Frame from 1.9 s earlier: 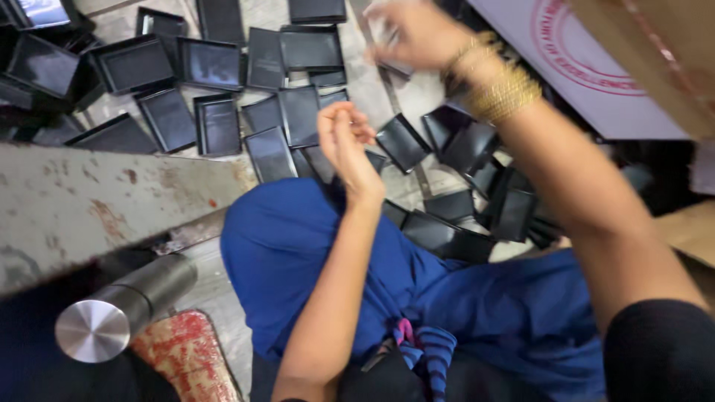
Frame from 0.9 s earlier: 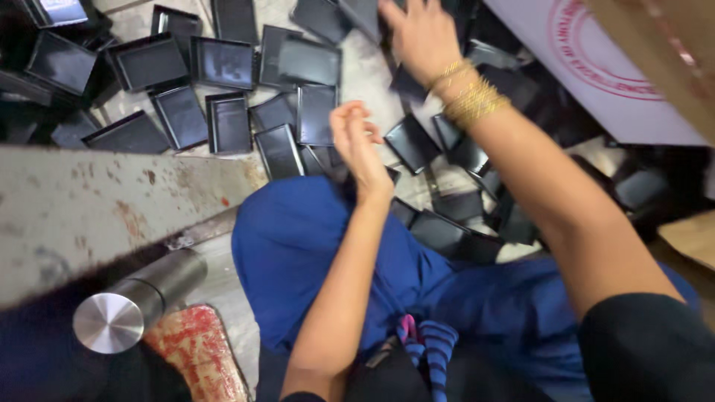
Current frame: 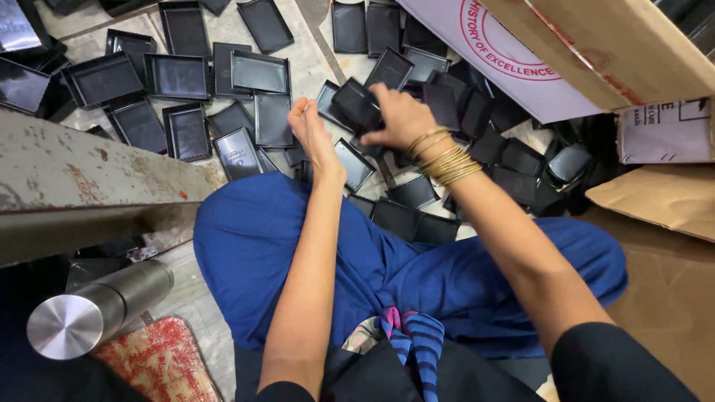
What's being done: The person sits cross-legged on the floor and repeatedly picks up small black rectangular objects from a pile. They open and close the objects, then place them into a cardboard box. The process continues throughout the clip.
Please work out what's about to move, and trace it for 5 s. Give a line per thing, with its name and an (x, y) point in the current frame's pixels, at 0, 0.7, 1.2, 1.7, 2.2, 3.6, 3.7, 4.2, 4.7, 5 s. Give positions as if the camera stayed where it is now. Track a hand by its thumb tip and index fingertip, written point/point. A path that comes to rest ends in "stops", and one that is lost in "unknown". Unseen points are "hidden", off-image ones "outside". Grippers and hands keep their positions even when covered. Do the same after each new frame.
black plastic case tray: (357, 105) (285, 115) (359, 148) (363, 150) (379, 153) hidden hidden hidden hidden hidden
black plastic case lid: hidden (330, 104) (392, 144) (397, 143) (390, 152) hidden hidden hidden hidden hidden
black plastic case tray: (389, 70) (389, 70) (389, 70) (389, 70) (389, 70) (389, 70) (389, 70) (389, 70) (381, 55) (307, 107)
left hand: (310, 104)/(306, 99) (259, 105)/(250, 86) (370, 141)/(369, 113) (344, 137)/(364, 119) (364, 134)/(382, 116) (370, 219)/(338, 201) (375, 207)/(349, 182) (322, 162)/(279, 143) (299, 93)/(302, 88) (293, 87)/(293, 66)
right hand: (367, 141)/(376, 95) (335, 123)/(341, 113) (396, 157)/(408, 144) (386, 174)/(411, 120) (378, 182)/(400, 121) (688, 125)/(663, 122) (523, 181)/(504, 179) (394, 182)/(392, 176) (386, 91)/(385, 79) (382, 137)/(375, 110)

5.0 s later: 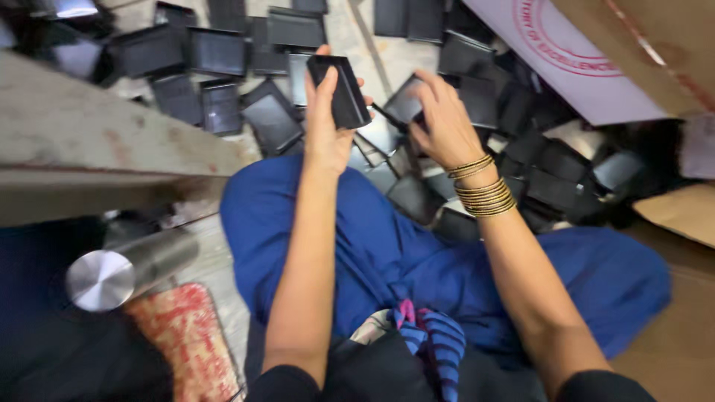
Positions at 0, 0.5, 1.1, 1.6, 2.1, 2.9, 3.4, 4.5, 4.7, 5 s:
black plastic case tray: (338, 92) (378, 116) (359, 106) (371, 104) (382, 151) hidden hidden hidden hidden hidden
black plastic case lid: (400, 116) (398, 115) (370, 95) (372, 100) (375, 150) hidden hidden hidden hidden hidden
left hand: (326, 70)/(328, 48) (391, 101)/(386, 76) (334, 81)/(356, 62) (338, 91)/(359, 64) (383, 116)/(360, 131) (337, 77)/(295, 57) (193, 20)/(150, 23) (289, 45)/(320, 37) (303, 121)/(262, 116) (318, 81)/(315, 80)
right hand: (413, 128)/(409, 100) (432, 88)/(417, 83) (380, 130)/(393, 74) (371, 141)/(384, 80) (389, 176)/(390, 167) (469, 221)/(453, 183) (479, 214)/(471, 171) (424, 197)/(408, 176) (456, 165)/(454, 164) (408, 220)/(396, 204)

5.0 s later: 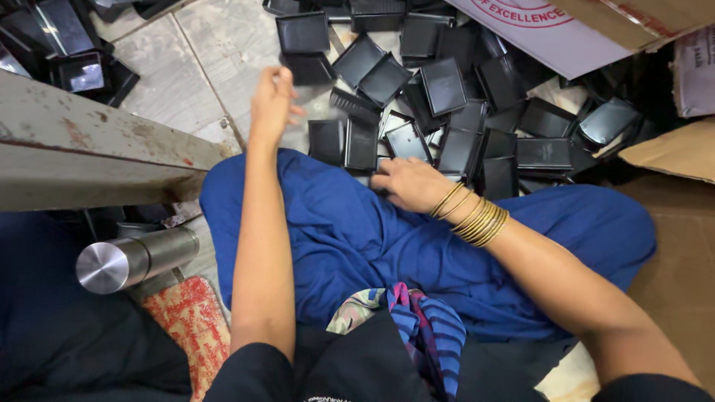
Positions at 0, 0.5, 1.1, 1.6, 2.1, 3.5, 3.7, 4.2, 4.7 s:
black plastic case tray: (355, 108) (363, 116) (311, 108) (276, 114) (346, 103) (367, 103) (366, 101) (379, 152) hidden
black plastic case lid: hidden hidden hidden (399, 124) (394, 86) (377, 102) (372, 100) (380, 151) hidden
left hand: (287, 74)/(287, 75) (360, 144)/(358, 125) (298, 107)/(296, 97) (245, 99)/(291, 86) (340, 87)/(356, 103) (350, 102)/(365, 76) (322, 95)/(344, 74) (340, 102)/(353, 124) (468, 231)/(461, 218)
right hand: (391, 199)/(377, 184) (388, 196)/(391, 168) (384, 169)/(384, 161) (367, 181)/(363, 131) (414, 80)/(417, 61) (364, 141)/(383, 77) (372, 133)/(387, 83) (392, 176)/(403, 153) unknown

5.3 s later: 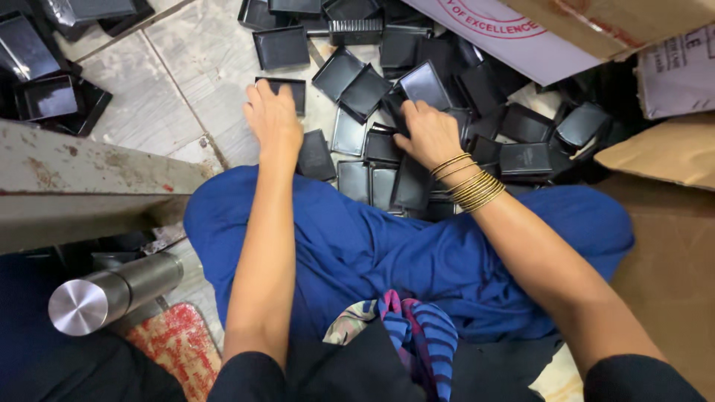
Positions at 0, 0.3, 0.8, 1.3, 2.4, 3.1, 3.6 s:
black plastic case tray: (281, 96) (309, 92) (329, 123) (351, 124) (369, 123) (378, 148) hidden
black plastic case lid: (399, 109) (421, 96) (418, 99) (374, 122) (376, 120) (382, 144) hidden
left hand: (295, 116)/(291, 95) (300, 77)/(298, 70) (305, 90)/(318, 103) (323, 100)/(354, 77) (341, 106)/(365, 81) (321, 90)/(344, 110) (307, 112)/(296, 124)
right hand: (396, 135)/(407, 109) (429, 105)/(440, 81) (432, 121)/(438, 96) (376, 148)/(391, 116) (368, 157)/(383, 96) (397, 166)/(405, 143) (418, 117)/(417, 109)

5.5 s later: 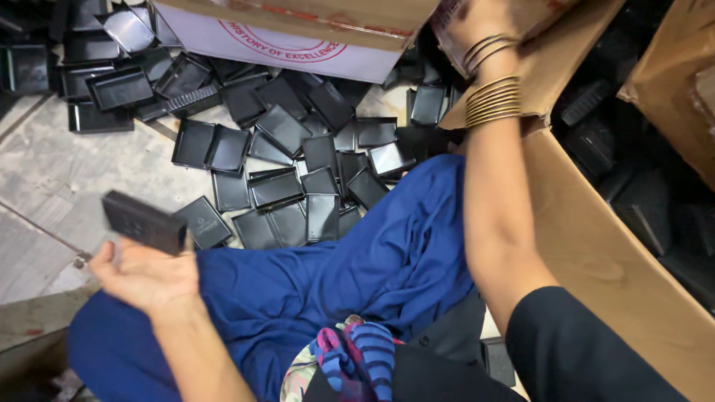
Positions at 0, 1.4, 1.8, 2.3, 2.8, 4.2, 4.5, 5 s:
black plastic case tray: (145, 221) (141, 218) (120, 227) (146, 211) (182, 202) (211, 198) (244, 205) hidden
black plastic case lid: hidden hidden (200, 217) (213, 181) (191, 195) (214, 193) (246, 204) hidden
left hand: (105, 232)/(129, 207) (88, 229)/(106, 202) (68, 246)/(78, 217) (94, 214)/(115, 186) (142, 191)/(165, 168) (159, 185)/(177, 202) (195, 179)/(206, 196) (374, 235)/(365, 229)

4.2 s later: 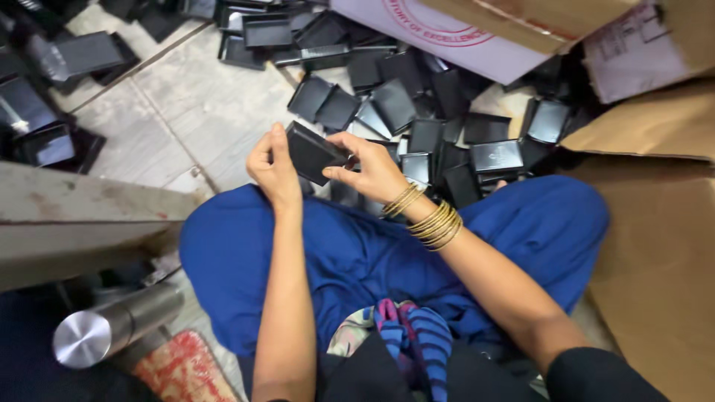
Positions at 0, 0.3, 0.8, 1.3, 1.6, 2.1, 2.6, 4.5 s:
black plastic case tray: (313, 154) (339, 170) hidden hidden hidden hidden hidden hidden
black plastic case lid: (320, 151) (344, 169) hidden hidden hidden hidden hidden hidden
black plastic case tray: (324, 56) (324, 56) (324, 56) (319, 55) (276, 103) (278, 138) (350, 156) hidden
black plastic case lid: (337, 108) (337, 108) (337, 108) (337, 108) (337, 103) (335, 95) (365, 153) hidden
left hand: (278, 129)/(285, 149) (313, 133)/(314, 151) (449, 237)/(438, 228) (293, 120)/(307, 126) (273, 115)/(259, 110) (249, 123)/(256, 106) (351, 140)/(357, 126) (460, 238)/(451, 226)
right hand: (325, 174)/(326, 142) (348, 191)/(355, 171) (608, 19)/outside (340, 77)/(328, 63) (323, 108)/(316, 106) (349, 117)/(347, 102) (359, 170)/(377, 124) outside

